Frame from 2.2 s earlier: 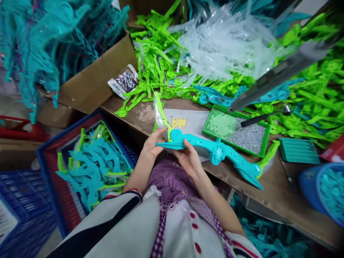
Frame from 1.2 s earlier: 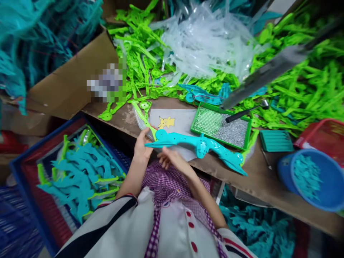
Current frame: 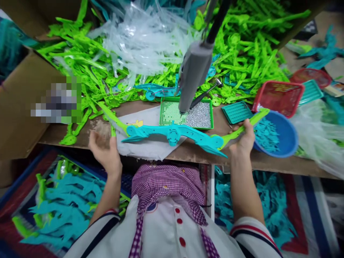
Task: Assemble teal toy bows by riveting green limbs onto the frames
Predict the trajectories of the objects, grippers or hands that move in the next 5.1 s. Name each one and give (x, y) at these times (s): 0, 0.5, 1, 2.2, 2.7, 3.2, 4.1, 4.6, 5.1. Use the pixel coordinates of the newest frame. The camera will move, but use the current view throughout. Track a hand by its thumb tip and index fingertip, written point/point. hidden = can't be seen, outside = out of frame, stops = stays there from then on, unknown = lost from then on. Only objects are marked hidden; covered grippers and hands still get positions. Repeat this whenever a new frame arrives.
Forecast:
thin metal pick tool: hidden hidden hidden hidden (217, 166) (214, 167) (212, 164) (210, 163) (229, 162)
left hand: (118, 137)/(100, 132) (222, 142)/(217, 140) (225, 149)/(217, 146) (213, 162)/(206, 154) (210, 164)/(212, 155) unknown
right hand: (247, 117)/(241, 124) (252, 112)/(247, 119) (235, 108)/(238, 115) (232, 147)/(229, 147) (222, 169)/(218, 166) (217, 168)/(217, 166) (215, 165)/(218, 168) (214, 163)/(217, 167) (227, 157)/(228, 165)

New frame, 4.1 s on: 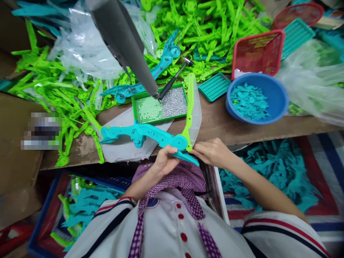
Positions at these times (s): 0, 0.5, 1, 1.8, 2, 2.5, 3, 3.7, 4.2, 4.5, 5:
teal toy bow with green limbs: (138, 134) (138, 134) (136, 133) (140, 133) (141, 132) (142, 130) (144, 133) (147, 137) (146, 133) (145, 132) (153, 141)
thin metal pick tool: (192, 151) (190, 150) (209, 144) (219, 124) (222, 119) stops
left hand: (176, 150)/(173, 146) (176, 148)/(174, 145) (176, 146)/(174, 142) (184, 144)/(179, 141) (183, 143)/(179, 140) (182, 143)/(181, 138) (130, 139)/(130, 131) (129, 146)/(136, 135) (133, 141)/(137, 129) (134, 143)/(137, 130) (144, 148)/(145, 136)
right hand: (191, 152)/(198, 154) (190, 150)/(198, 153) (204, 141)/(210, 147) (206, 101)/(199, 105) (221, 116)/(213, 115) (216, 104)/(209, 105) (210, 107)/(212, 107) (221, 132)/(220, 127) (215, 125)/(212, 118) (199, 134)/(196, 129) (163, 73)/(168, 76)

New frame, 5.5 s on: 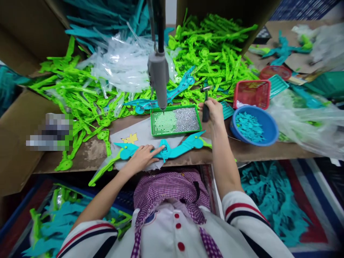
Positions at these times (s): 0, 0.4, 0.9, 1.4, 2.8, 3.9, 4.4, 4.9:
teal toy bow with green limbs: (165, 150) (167, 156) (166, 155) (166, 154) (176, 149) (174, 148) (173, 147) (175, 145)
small black-handled hammer: (206, 102) (229, 151) (211, 160) (230, 160) (160, 154) (153, 148) (208, 98) (205, 95)
left hand: (158, 158)/(164, 146) (161, 165)/(168, 154) (159, 165)/(168, 154) (159, 164)/(169, 154) (118, 170)/(117, 165) (117, 171)/(118, 164) (95, 162)/(97, 159) (96, 163)/(96, 163)
right hand: (204, 102)/(204, 99) (224, 161)/(219, 157) (213, 167)/(211, 169) (224, 166)/(222, 173) (157, 163)/(162, 162) (150, 155)/(156, 152) (202, 94)/(201, 94) (203, 80)/(202, 87)

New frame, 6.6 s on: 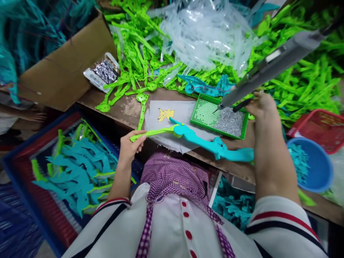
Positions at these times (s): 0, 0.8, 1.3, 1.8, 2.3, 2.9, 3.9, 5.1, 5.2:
teal toy bow with green limbs: (218, 148) (216, 135) (209, 131) (221, 135) (222, 135) (215, 132) (207, 138) (198, 136) (202, 137)
left hand: (146, 135)/(145, 132) (157, 114)/(145, 101) (198, 132)/(201, 130) (201, 134)/(206, 127) (199, 126)/(194, 126) (195, 123)/(183, 128) (160, 129)/(157, 128) (170, 138)/(176, 131) (184, 135)/(188, 126)
right hand: (251, 83)/(246, 90) (207, 136)/(207, 133) (217, 136)/(210, 124) (241, 147)/(239, 138) (259, 146)/(261, 137) (268, 156)/(271, 149) unknown

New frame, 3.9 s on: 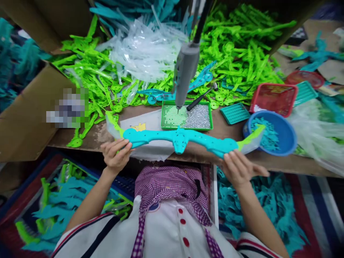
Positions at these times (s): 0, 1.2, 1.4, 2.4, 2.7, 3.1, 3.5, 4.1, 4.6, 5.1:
teal toy bow with green limbs: (180, 140) (171, 140) (174, 140) stops
small white sticker: hidden hidden hidden hidden (263, 102) (269, 100) (272, 98) (229, 122) (216, 131) (203, 139)
left hand: (132, 146)/(130, 146) (145, 151)/(147, 144) (157, 145)/(157, 135) (166, 144)/(167, 136) stops

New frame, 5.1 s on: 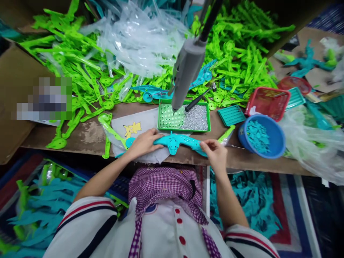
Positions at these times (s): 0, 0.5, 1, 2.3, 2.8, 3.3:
teal toy bow with green limbs: (173, 143) (174, 143) (173, 143) (107, 194) outside outside
right hand: (204, 140)/(207, 142) (197, 140)/(199, 145) (194, 140)/(196, 145) (139, 198)/(143, 194) (58, 253)/(59, 232) (123, 191)/(125, 187)

